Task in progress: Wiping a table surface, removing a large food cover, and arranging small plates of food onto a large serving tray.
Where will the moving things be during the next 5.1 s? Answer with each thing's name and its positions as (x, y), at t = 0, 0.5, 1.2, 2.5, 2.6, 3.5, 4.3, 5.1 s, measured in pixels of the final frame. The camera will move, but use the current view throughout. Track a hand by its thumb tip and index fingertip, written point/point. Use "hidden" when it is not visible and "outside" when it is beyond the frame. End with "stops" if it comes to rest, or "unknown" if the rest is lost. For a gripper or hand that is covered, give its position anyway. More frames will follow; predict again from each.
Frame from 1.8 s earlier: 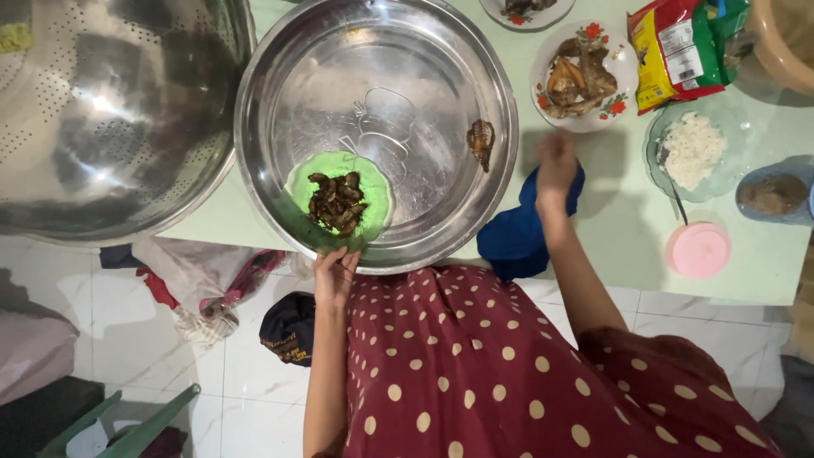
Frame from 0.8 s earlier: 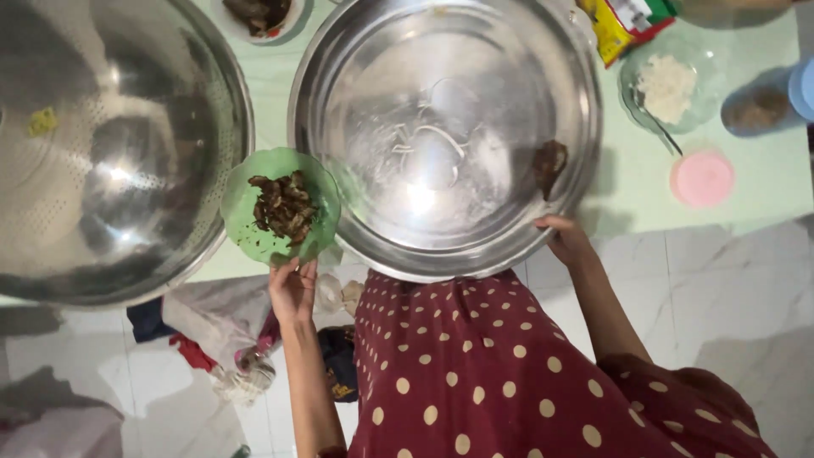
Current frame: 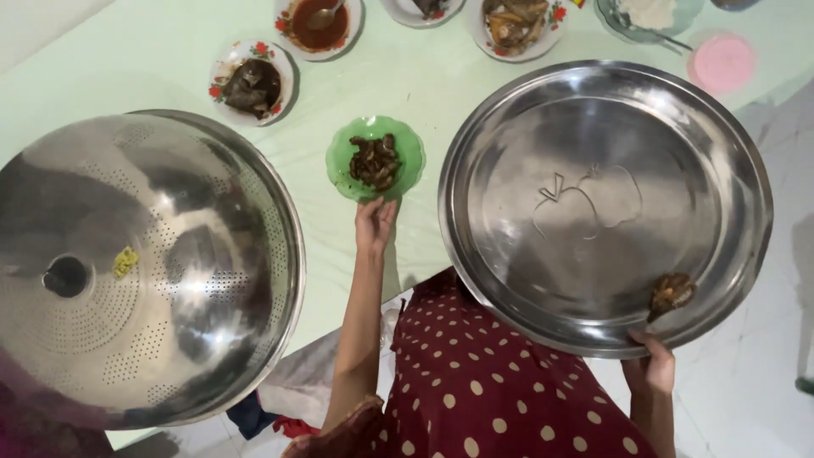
large round steel tray: (605, 207) (640, 243) (748, 257) (575, 207) (572, 208) (566, 204) (570, 197) (563, 177)
floral plate of golden chicken pieces: (515, 22) (515, 22) (515, 22) (515, 22) (515, 22) outside (625, 10) (572, 40)
left hand: (383, 201)/(371, 193) (460, 212)/(476, 207) (606, 308)/(603, 292) (479, 47)/(464, 51) (476, 38)/(466, 42) (464, 4)/outside (520, 28)/(520, 8) (459, 69)/(475, 32)
right hand: (635, 331)/(633, 311) (643, 369)/(650, 348) (777, 390)/(775, 371) (627, 292)/(613, 290) (626, 292)/(609, 295) (598, 298)/(587, 295) (572, 310)/(577, 292) (597, 254)/(596, 256)

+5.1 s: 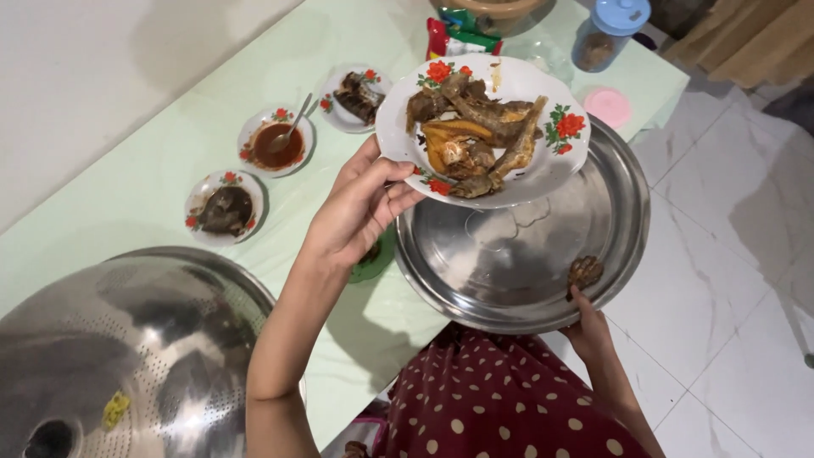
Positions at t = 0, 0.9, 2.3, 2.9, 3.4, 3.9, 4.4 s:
floral plate of golden chicken pieces: (483, 131) (477, 145) (501, 190) stops
left hand: (407, 168)/(412, 139) (390, 175)/(396, 139) (480, 214)/(486, 206) (337, 279)/(338, 268) (335, 293)/(329, 289) (274, 247)/(264, 252) (257, 233)/(243, 245)
right hand: (572, 286)/(574, 288) (593, 299)/(592, 297) (586, 306)/(579, 306) (572, 309)/(571, 303) (576, 311)/(576, 307) (576, 312)/(578, 313) (579, 312)/(586, 318)

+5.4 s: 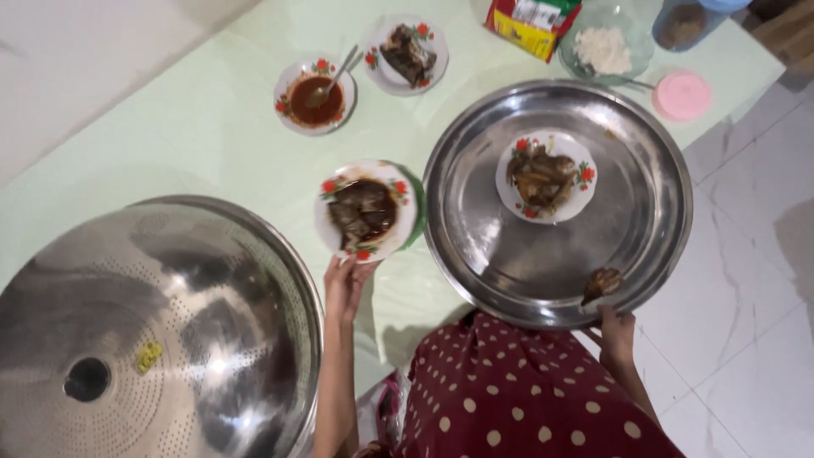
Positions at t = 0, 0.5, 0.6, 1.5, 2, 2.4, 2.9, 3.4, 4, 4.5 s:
large round steel tray: (557, 207) (554, 201) (554, 201) (549, 213) (550, 212) (550, 212) (549, 209) (554, 207) (553, 222) (549, 237)
floral plate of fish in dark sauce: (365, 211) (462, 246) (469, 251) (486, 255) (492, 246) (498, 241) (503, 245) stops
left hand: (356, 254)/(351, 243) (435, 280)/(433, 264) (440, 282)/(437, 266) (451, 271)/(445, 258) (456, 255)/(451, 244) (462, 256)/(457, 241) (474, 267)/(447, 242) (437, 204)/(439, 191) (413, 95)/(403, 102) (404, 94)/(388, 88)
right hand: (597, 301)/(616, 309) (598, 303)/(613, 307) (599, 303)/(612, 306) (600, 307)/(603, 306) (599, 307)/(602, 307) (598, 306)/(610, 311) (596, 303)/(608, 310) (596, 306)/(601, 305) (600, 315)/(607, 322) (598, 327)/(605, 335)

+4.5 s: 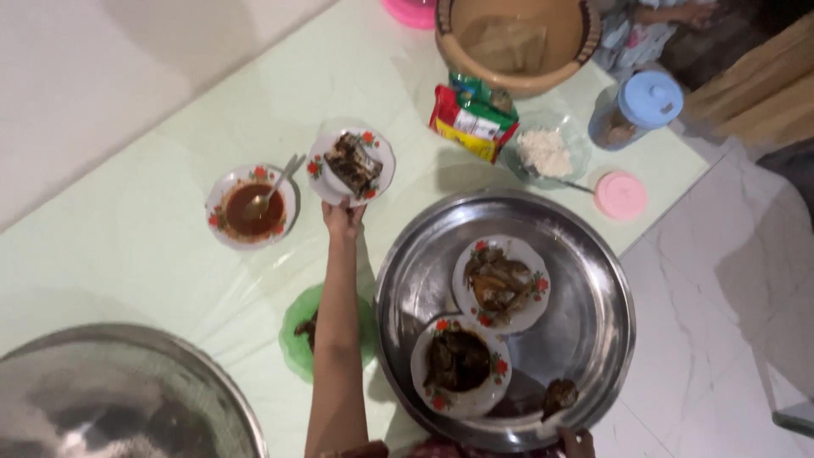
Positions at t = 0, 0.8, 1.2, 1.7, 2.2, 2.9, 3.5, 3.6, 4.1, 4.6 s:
large round steel tray: (505, 323) (500, 298) (498, 300) (501, 300) (504, 305) (504, 308) (509, 290) (509, 291) (503, 296) (498, 304)
green scalloped bowl of fried meat: (309, 333) (309, 333) (309, 333) (309, 333) (309, 333) (309, 333) (309, 333) (325, 329) (315, 339) (382, 312)
floral plate of grilled fish: (351, 165) (454, 290) (563, 375) (557, 355) (567, 358) (558, 358) stops
left hand: (347, 193)/(331, 185) (420, 311)/(408, 284) (528, 384)/(520, 352) (523, 363)/(516, 336) (542, 352)/(513, 318) (408, 340)/(409, 324) (337, 362)/(330, 350) (336, 356)/(326, 346) (322, 361)/(300, 347) (372, 337)/(352, 318)
right hand: (559, 426)/(567, 431) (555, 409)/(568, 411) (557, 416)/(564, 417) (554, 419)/(565, 414) (557, 425)/(571, 419) (550, 429)/(551, 418) (557, 411)/(556, 407) (558, 417)/(556, 411) (551, 419)/(549, 415) (547, 421)/(549, 416)

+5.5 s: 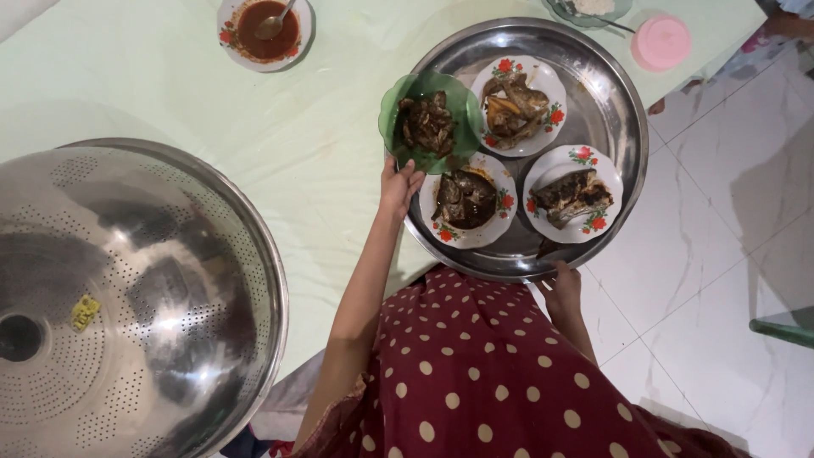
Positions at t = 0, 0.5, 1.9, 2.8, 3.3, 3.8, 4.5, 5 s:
green scalloped bowl of fried meat: (430, 123) (431, 123) (430, 122) (430, 124) (428, 123) (424, 131) (279, 162) (279, 159)
left hand: (412, 157)/(395, 148) (402, 158)/(400, 156) (394, 159)/(397, 157) (400, 159)/(402, 159) (407, 156)/(396, 156) (399, 161)/(400, 161) (293, 202)/(297, 199) (430, 186)/(429, 184)
right hand: (552, 260)/(556, 263) (551, 259)/(557, 264) (551, 258)/(566, 263) (587, 243)/(605, 241) (587, 249)/(609, 243) (584, 248)/(604, 245) stops

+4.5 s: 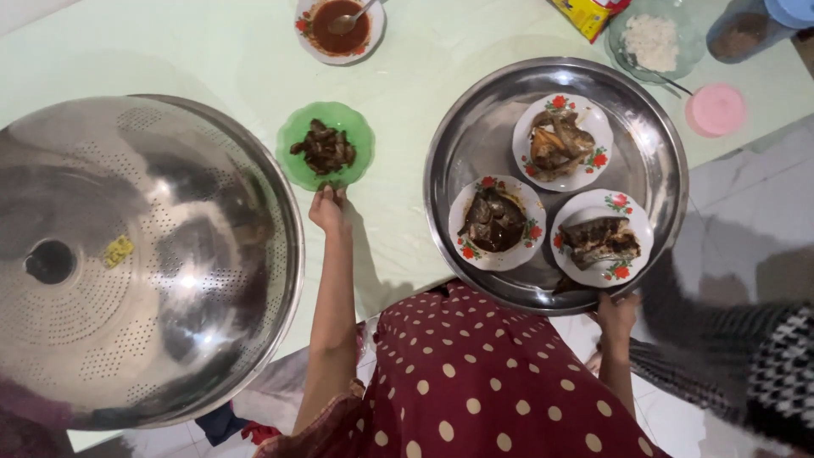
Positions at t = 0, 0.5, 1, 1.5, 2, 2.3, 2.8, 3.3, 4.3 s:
large round steel tray: (556, 187) (553, 183) (552, 180) (550, 186) (543, 185) (542, 183) (536, 192) (537, 204) (539, 184)
floral plate of golden chicken pieces: (562, 141) (562, 141) (562, 141) (562, 141) (562, 141) (559, 138) (557, 73) (484, 30) (491, 30)
floral plate of fish in dark sauce: (496, 223) (496, 222) (483, 206) (415, 89) (410, 84) stops
floral plate of grilled fish: (602, 238) (602, 238) (602, 238) (602, 238) (602, 238) (602, 238) (602, 238) (602, 238) (564, 235)
left hand: (328, 188)/(332, 185) (462, 199)/(461, 197) (435, 196)/(436, 199) (379, 118)/(378, 124) (404, 127)/(376, 120) (508, 159)/(503, 147) (507, 97)/(498, 87) (458, 68)/(441, 58) (520, 228)/(520, 222)
right hand: (604, 292)/(620, 296) (602, 291)/(621, 293) (601, 291)/(618, 291) (596, 295)/(615, 297) (592, 292)/(609, 295) (592, 292)/(609, 294) (589, 291)/(606, 295) (588, 301)/(601, 304) (580, 296)/(580, 293)

